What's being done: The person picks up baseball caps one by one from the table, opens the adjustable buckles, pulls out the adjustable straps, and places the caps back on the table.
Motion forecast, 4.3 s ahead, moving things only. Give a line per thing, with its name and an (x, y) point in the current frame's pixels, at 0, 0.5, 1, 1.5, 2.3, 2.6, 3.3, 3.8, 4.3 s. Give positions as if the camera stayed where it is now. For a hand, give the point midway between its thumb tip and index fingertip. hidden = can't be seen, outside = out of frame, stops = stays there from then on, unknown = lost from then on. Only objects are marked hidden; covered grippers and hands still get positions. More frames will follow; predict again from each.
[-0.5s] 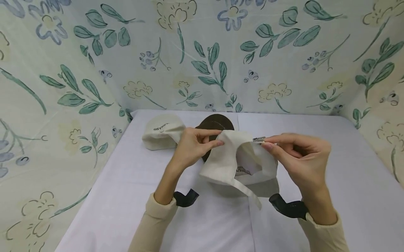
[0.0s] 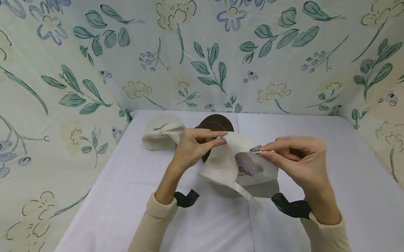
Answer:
off-white baseball cap with metal buckle: (240, 163) (240, 164) (240, 167) (239, 167) (244, 167) (245, 168) stops
left hand: (228, 139) (228, 144) (233, 153) (236, 150) stops
right hand: (267, 154) (268, 176) (245, 153) (246, 151) (250, 147) (246, 147) (246, 149) (248, 147) (249, 150)

